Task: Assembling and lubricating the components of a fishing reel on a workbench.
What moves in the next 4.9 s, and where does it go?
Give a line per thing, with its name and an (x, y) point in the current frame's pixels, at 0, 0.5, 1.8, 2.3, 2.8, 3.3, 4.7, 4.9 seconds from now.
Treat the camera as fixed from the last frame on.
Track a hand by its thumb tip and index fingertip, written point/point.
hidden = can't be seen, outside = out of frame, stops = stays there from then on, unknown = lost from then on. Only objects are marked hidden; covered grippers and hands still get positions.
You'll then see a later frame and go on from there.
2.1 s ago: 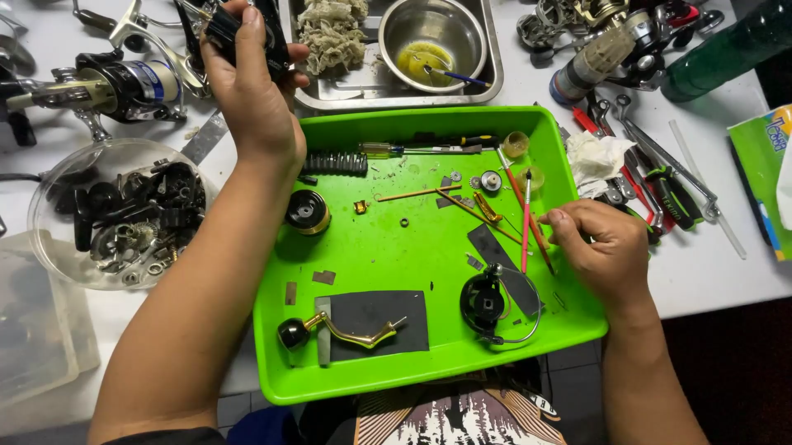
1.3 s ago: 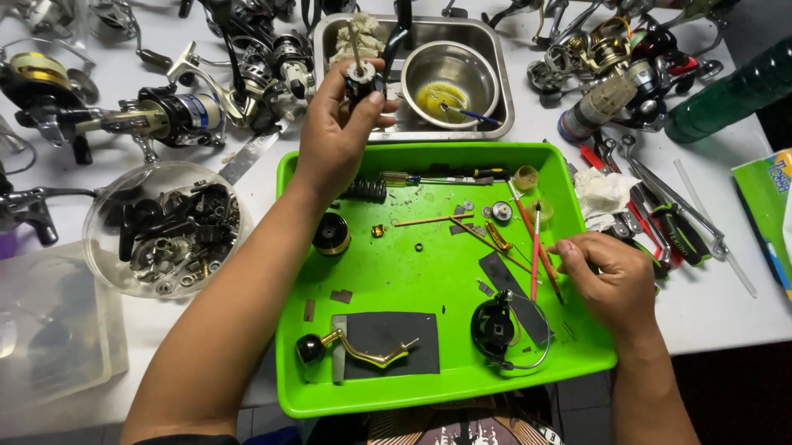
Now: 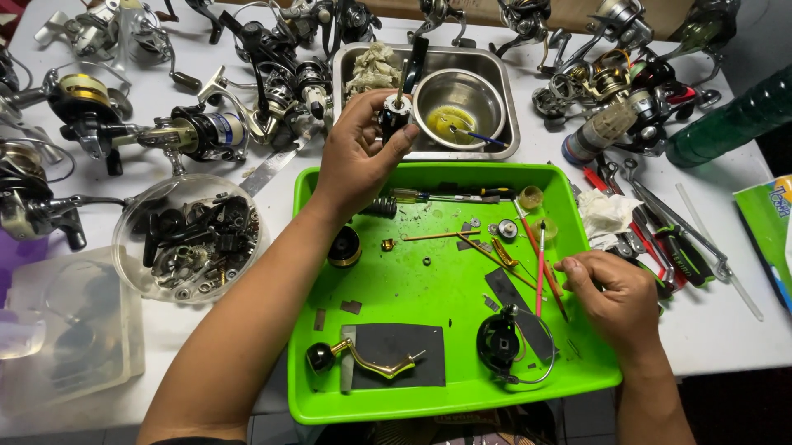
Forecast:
black fishing reel body with shaft: (396, 114) (382, 106) (375, 96) (365, 95) stops
left hand: (413, 132)/(403, 99) (400, 120)/(384, 91) (392, 111)/(382, 84) (380, 106)/(376, 78) stops
right hand: (570, 261)/(566, 288) (570, 260)/(565, 288) (568, 260)/(566, 287) (567, 260)/(563, 285) (575, 336)/(559, 333) outside (724, 443)/(703, 407) (600, 292)/(600, 280)

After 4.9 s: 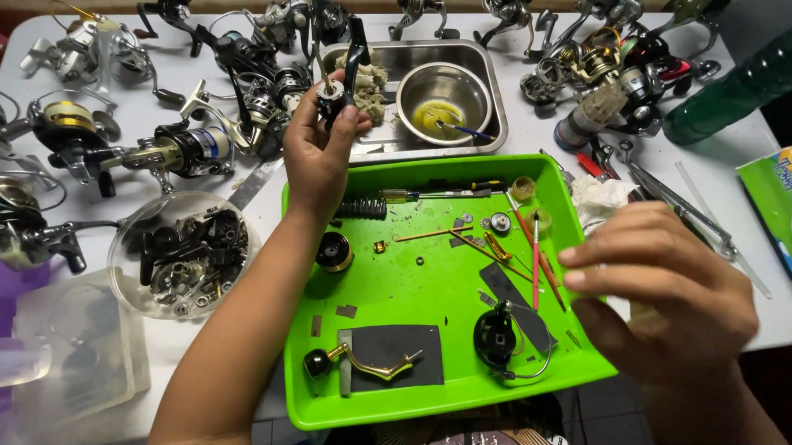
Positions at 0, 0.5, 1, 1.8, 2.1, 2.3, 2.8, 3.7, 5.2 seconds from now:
black fishing reel body with shaft: (333, 99) (339, 82) (358, 149) (352, 147) (350, 148) (354, 154) (355, 153) (349, 151) (351, 146)
left hand: (353, 110)/(342, 76) (367, 106)/(353, 71) (383, 166)/(367, 129) (377, 161)/(359, 127) (379, 161)/(359, 128) (382, 165)/(363, 135) (384, 166)/(365, 137) (376, 162)/(356, 133) (376, 159)/(356, 131)
right hand: (574, 287)/(574, 276) (466, 218)/(464, 206) (428, 220)/(422, 215) (428, 219)/(437, 217) (454, 195)/(434, 180) (456, 189)/(443, 176) (501, 152)/(499, 134) (412, 234)/(411, 228) (554, 262)/(540, 256)

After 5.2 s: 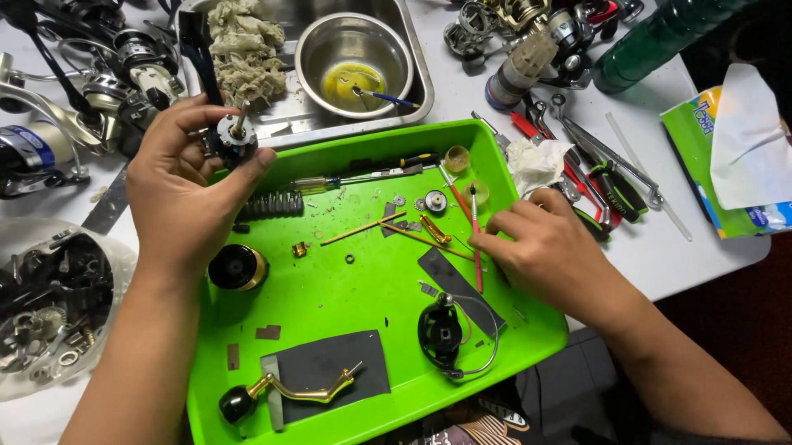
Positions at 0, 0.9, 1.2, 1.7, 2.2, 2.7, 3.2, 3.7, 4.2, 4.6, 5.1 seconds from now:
black fishing reel body with shaft: (230, 140) (229, 140) (228, 139) (227, 138) (223, 137) (254, 147) (268, 158) (269, 154) stops
pink-handled paintbrush: (475, 237) (521, 194) (510, 193) (520, 183) (535, 164) (538, 87) (350, 136) (343, 141) (338, 163) (351, 140) (343, 146)
left hand: (267, 152)/(232, 119) (266, 154)/(229, 120) (264, 153)/(226, 118) (264, 152)/(225, 117) (259, 147)/(238, 109) (279, 172)/(259, 124) (296, 189)/(276, 136) (298, 188)/(276, 132) stops
right hand: (491, 243)/(477, 238) (510, 198)/(512, 194) (492, 199)/(495, 192) (502, 190)/(505, 185) (521, 171)/(525, 159) (508, 106)/(515, 86) (358, 139)/(358, 128) (348, 144)/(348, 134) (334, 154)/(334, 149) (356, 136)/(358, 128) (347, 145)/(350, 139)

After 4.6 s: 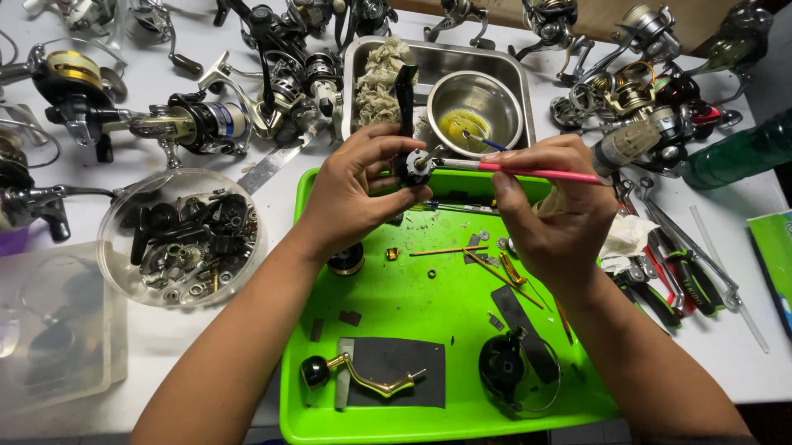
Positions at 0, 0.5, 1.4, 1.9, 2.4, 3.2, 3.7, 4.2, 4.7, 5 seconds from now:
pink-handled paintbrush: (517, 171) (509, 174) (549, 161) (525, 159) (509, 163) (489, 225) (508, 198) (509, 180) (522, 154) (513, 157)
right hand: (499, 170)/(507, 164) (489, 175)/(496, 171) (532, 170)/(542, 156) (502, 163)/(507, 155) (487, 167)/(487, 165) (471, 203)/(464, 211) (492, 184)/(486, 195) (487, 176)/(489, 174) (509, 159)/(513, 154) (499, 163)/(503, 155)

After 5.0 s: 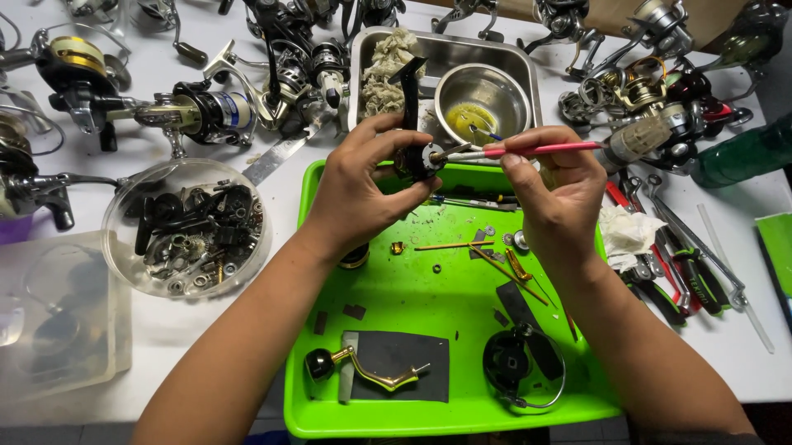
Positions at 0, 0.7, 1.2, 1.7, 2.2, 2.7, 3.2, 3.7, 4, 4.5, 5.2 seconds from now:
black fishing reel body with shaft: (417, 159) (418, 158) (416, 159) (421, 165) (423, 170) (408, 147) (406, 146) (404, 144) (402, 141) (391, 138) (390, 135)
pink-handled paintbrush: (522, 151) (518, 176) (497, 198) (537, 169) (533, 182) (755, 191) (600, 283) (546, 295) stops
left hand: (434, 187)/(429, 141) (432, 181)/(425, 139) (429, 178)/(423, 138) (434, 190)/(432, 145) (433, 198)/(436, 150) (422, 171)/(415, 127) (422, 169)/(412, 123) (421, 168)/(409, 122) (419, 165)/(405, 121) (408, 158)/(392, 118) (409, 157)/(391, 116)
right hand: (508, 156)/(512, 148) (497, 169)/(505, 167) (484, 178)/(481, 186) (516, 167)/(524, 166) (509, 183)/(503, 185) (670, 171)/(678, 170) (566, 266)/(566, 273) (555, 283)/(549, 275) (542, 249)/(554, 251) (433, 234)/(441, 233) (412, 241)/(418, 237)

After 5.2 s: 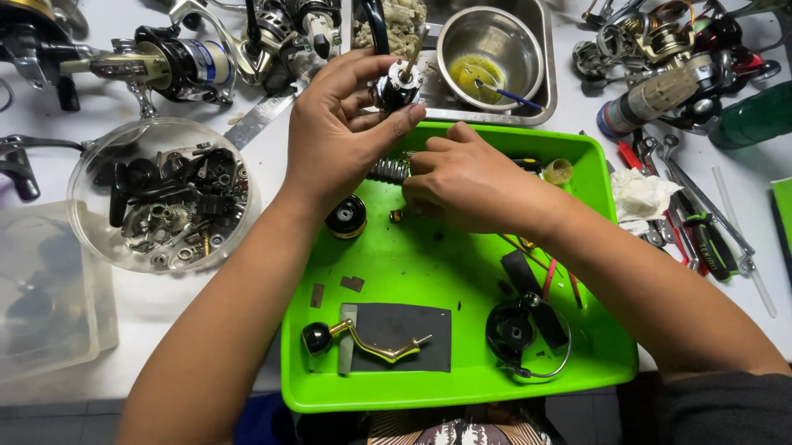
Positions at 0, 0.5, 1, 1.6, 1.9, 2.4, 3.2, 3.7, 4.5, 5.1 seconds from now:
black fishing reel body with shaft: (396, 87) (403, 94) (416, 112) (419, 115) (424, 119) (424, 125) (425, 127) (426, 127) (386, 74) (388, 84)
small thin metal ring: hidden (466, 153) (499, 80) (476, 95) (466, 99) (445, 119) hidden hidden hidden hidden
left hand: (417, 112)/(396, 64) (425, 121)/(407, 68) (429, 141)/(425, 82) (433, 145)/(434, 87) (435, 149)/(436, 93) (439, 152)/(440, 95) (436, 155)/(442, 97) (435, 156)/(440, 97) (410, 100)/(387, 55) (412, 100)/(394, 61)
right hand: (418, 208)/(424, 204) (476, 156)/(466, 145) (516, 102)/(517, 76) (489, 105)/(487, 79) (479, 114)/(477, 89) (452, 123)/(452, 100) (453, 126)/(451, 106) (452, 124)/(451, 105) (523, 262)/(495, 210) (560, 379)/(558, 279)

